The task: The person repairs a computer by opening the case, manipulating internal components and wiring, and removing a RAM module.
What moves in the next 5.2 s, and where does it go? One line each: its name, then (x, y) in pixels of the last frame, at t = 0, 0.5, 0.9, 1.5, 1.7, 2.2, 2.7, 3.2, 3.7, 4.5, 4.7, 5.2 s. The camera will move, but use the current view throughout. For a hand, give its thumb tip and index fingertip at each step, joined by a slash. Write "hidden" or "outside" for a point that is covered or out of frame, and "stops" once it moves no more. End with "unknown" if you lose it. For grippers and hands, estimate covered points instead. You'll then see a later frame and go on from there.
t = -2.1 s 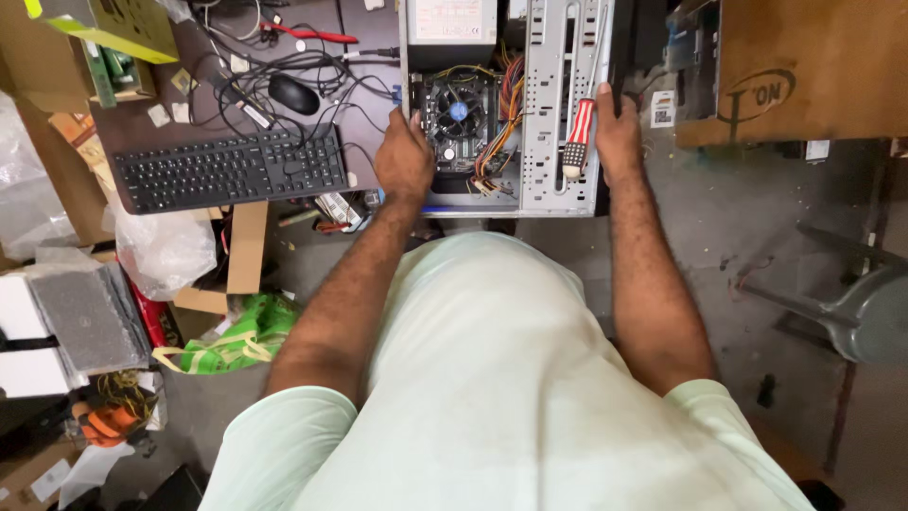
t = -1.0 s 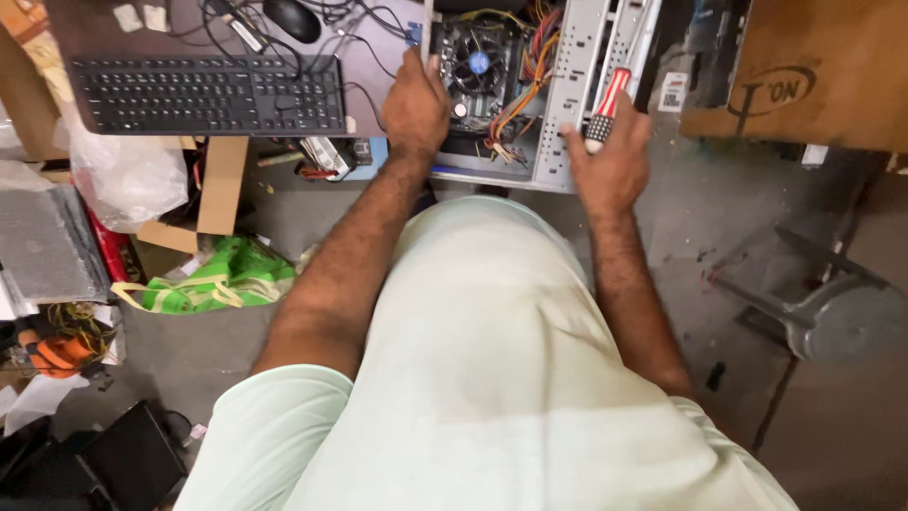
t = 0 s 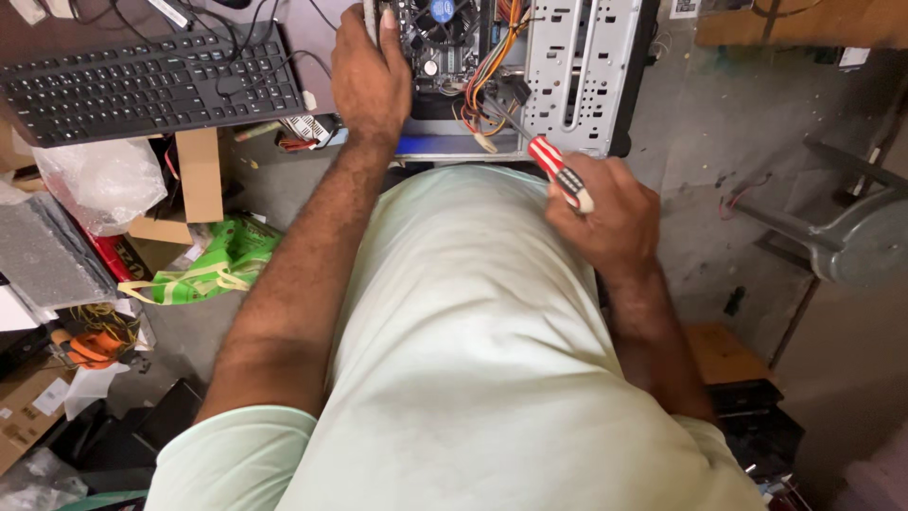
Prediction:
red and white screwdriver: (546, 156) (635, 202) (546, 148) (515, 125) (510, 123) (503, 117) (500, 118) (502, 117) (501, 116) (501, 113) (511, 111) (518, 103)
left hand: (387, 18)/(364, 8) (393, 19)/(367, 20) (391, 19)/(361, 12) (390, 19)/(363, 10) (390, 23)/(366, 13) (387, 24)/(367, 18) (389, 25)/(365, 18) (389, 29)/(366, 20) (388, 28)/(365, 21) (389, 29)/(368, 22) (389, 30)/(366, 23) (391, 33)/(369, 38)
right hand: (554, 187)/(567, 159) (670, 222)/(674, 202) (555, 171)/(562, 150) (517, 143)/(522, 116) (509, 143)/(514, 114) (499, 135)/(506, 109) (496, 136)/(503, 109) (498, 139)/(504, 110) (497, 135)/(502, 104) (496, 132)/(501, 103) (506, 123)/(511, 103) (520, 111)/(527, 88)

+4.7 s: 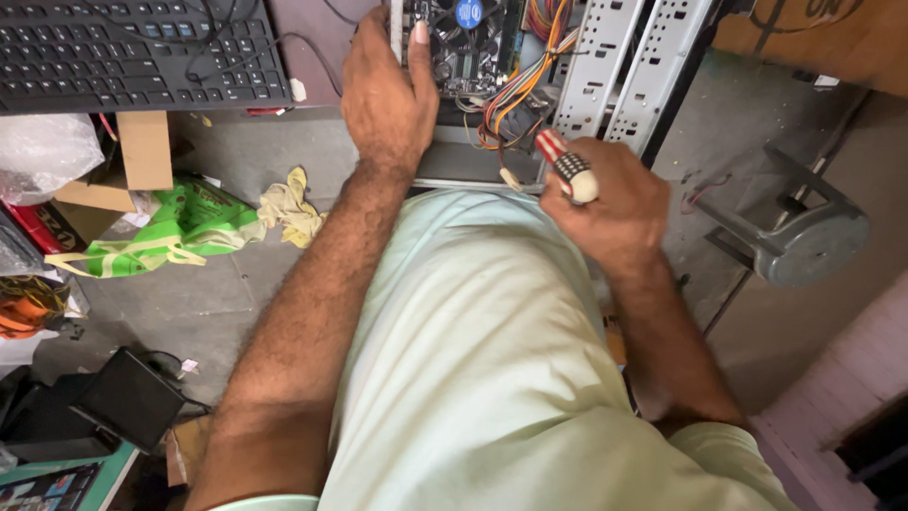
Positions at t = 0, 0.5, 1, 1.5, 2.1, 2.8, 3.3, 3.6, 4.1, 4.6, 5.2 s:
open computer case: (543, 62) (547, 76) (549, 65) (550, 62) (551, 61) (552, 59) (552, 61) (554, 63) outside stops
red and white screwdriver: (553, 148) (561, 139) (550, 140) (539, 149) (539, 148) (539, 146) (542, 144) (566, 160) (701, 99) outside outside
bundle of colored power wires: (514, 94) (514, 94) (514, 94) (514, 94) (514, 94) (514, 94) (514, 94) (514, 94) (517, 80) (558, 86) (568, 75)
left hand: (418, 30)/(386, 13) (418, 33)/(387, 30) (418, 33)/(381, 24) (417, 32)/(379, 20) (416, 36)/(378, 24) (418, 34)/(381, 27) (419, 34)/(382, 28) (419, 33)/(384, 30) (512, 151)/(483, 93) (548, 165)/(517, 75) (563, 161)/(530, 78)
right hand: (553, 170)/(564, 152) (568, 156)/(582, 136) (558, 154)/(571, 135) (542, 173)/(554, 146) (541, 172)/(555, 145) (542, 170)/(555, 144) (546, 163)/(558, 135) (580, 175)/(592, 162) (779, 18)/(780, 15) outside outside

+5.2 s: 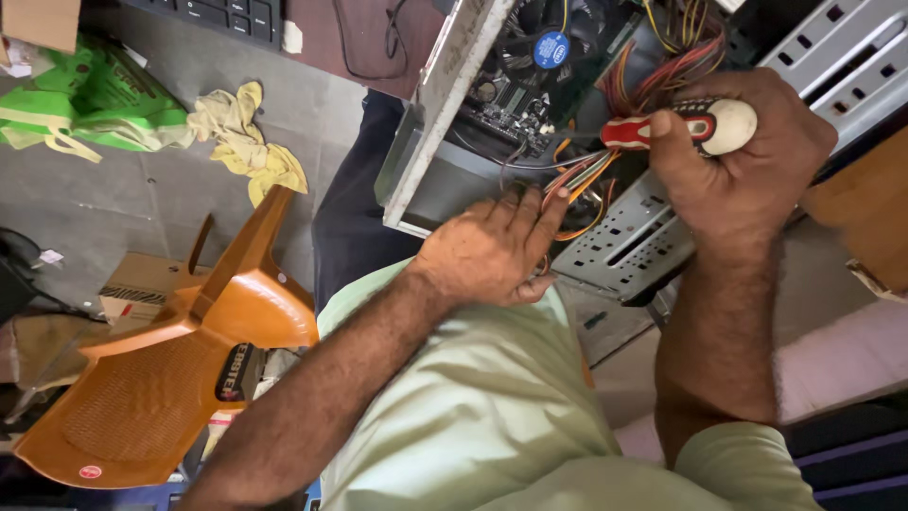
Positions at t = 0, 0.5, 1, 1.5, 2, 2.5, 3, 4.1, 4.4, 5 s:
right hand: (666, 124)/(692, 111) (670, 122)/(696, 112) (677, 112)/(709, 106) (676, 107)/(705, 104) (677, 105)/(706, 101) (680, 107)/(710, 106) (693, 105)/(722, 101) (673, 114)/(704, 107) (682, 117)/(710, 112) (658, 122)/(692, 112)

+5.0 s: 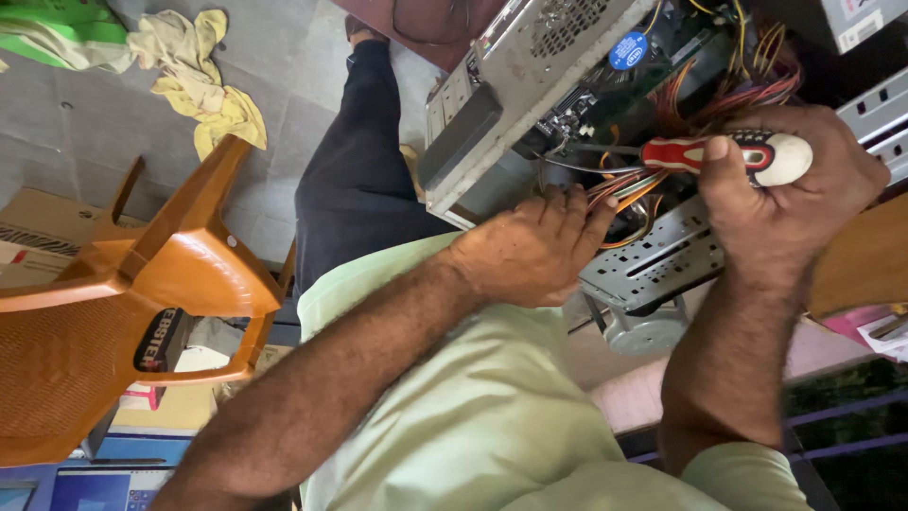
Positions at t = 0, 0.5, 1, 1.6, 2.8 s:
red and white screwdriver: (678, 155) (677, 159) (664, 167) (657, 180) (865, 449)
left hand: (577, 272)/(603, 195) (580, 274)/(602, 197) (578, 263)/(602, 197) (579, 270)/(596, 198) (568, 289)/(588, 202)
right hand: (719, 152)/(744, 144) (713, 153)/(745, 145) (694, 175)/(728, 158) (671, 193)/(711, 174) (865, 407)/(884, 418)

